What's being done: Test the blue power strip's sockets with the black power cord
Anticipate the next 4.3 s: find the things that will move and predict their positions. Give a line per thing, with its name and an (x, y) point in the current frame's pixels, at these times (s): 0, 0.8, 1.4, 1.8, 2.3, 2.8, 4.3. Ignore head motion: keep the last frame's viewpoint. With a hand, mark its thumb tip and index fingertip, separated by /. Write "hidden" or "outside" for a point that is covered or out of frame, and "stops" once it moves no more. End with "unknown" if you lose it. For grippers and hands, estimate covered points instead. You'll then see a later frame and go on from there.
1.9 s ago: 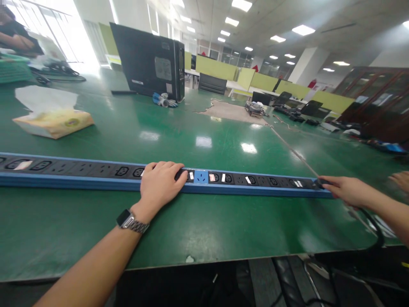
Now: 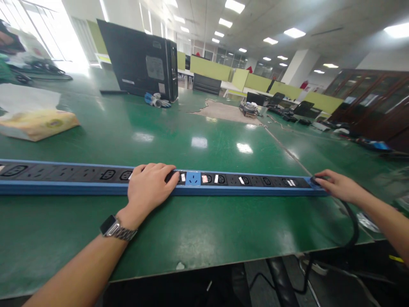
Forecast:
left hand: (179, 172)/(176, 170) (179, 172)/(176, 170) (179, 172)/(177, 170) (180, 172)/(179, 170) (180, 172)/(178, 171) (180, 172)/(178, 170) (187, 177)/(180, 169)

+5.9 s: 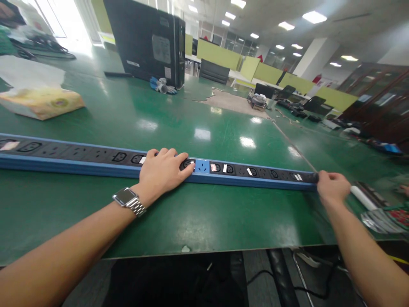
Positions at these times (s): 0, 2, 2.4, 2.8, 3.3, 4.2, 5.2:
black power cord: (336, 256) (322, 229) (322, 229) (321, 231) (328, 228) hidden (277, 242)
left hand: (194, 165)/(187, 159) (196, 166)/(186, 161) (195, 166)/(185, 161) (218, 176)/(213, 161) (220, 176)/(213, 162) (220, 177)/(213, 162) (219, 181)/(212, 161)

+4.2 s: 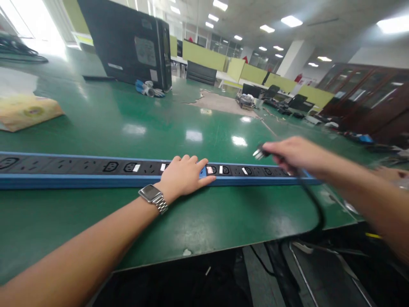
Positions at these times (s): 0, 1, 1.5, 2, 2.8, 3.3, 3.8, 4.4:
black power cord: hidden (271, 233) (269, 226) (278, 226) (229, 235) (229, 232) (205, 226) (206, 227)
left hand: (213, 178)/(205, 164) (213, 182)/(205, 164) (213, 184)/(204, 165) (221, 176)/(210, 164) (199, 166)/(195, 168) (203, 165)/(201, 169) (162, 124)/(156, 117) (155, 159)/(151, 163)

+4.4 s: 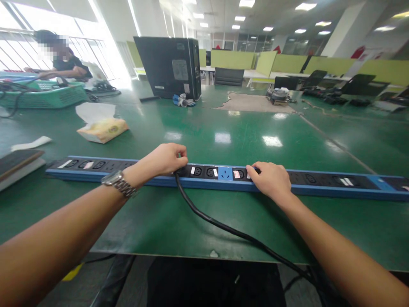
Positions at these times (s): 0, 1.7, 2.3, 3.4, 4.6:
black power cord: (233, 231) hidden (324, 237) (309, 240) hidden
right hand: (249, 167)/(252, 173) (264, 153)/(258, 157) (270, 173)/(270, 174) (260, 164)/(271, 176) unknown

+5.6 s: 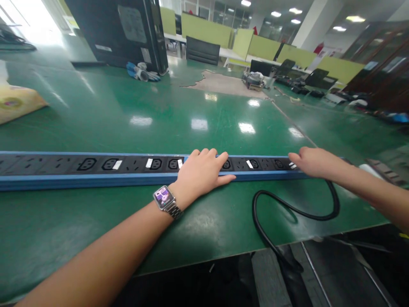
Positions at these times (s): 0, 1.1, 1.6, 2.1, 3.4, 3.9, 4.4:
black power cord: (304, 214) (304, 214) (333, 216) (367, 217) (327, 203) (329, 212) (351, 203)
left hand: (233, 177)/(224, 157) (234, 177)/(231, 154) stops

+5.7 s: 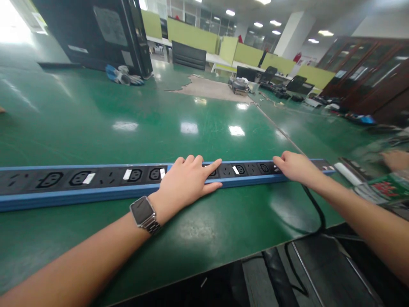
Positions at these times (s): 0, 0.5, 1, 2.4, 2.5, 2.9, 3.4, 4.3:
black power cord: (322, 223) (322, 227) hidden (278, 241) (274, 238) (265, 231) (196, 249) (200, 253)
left hand: (221, 185)/(220, 161) (221, 186)/(221, 163) (221, 187)/(219, 162) (221, 186)/(212, 166) (222, 187)/(212, 166) (221, 184)/(220, 197) (170, 169)/(168, 181) (176, 167)/(173, 173)

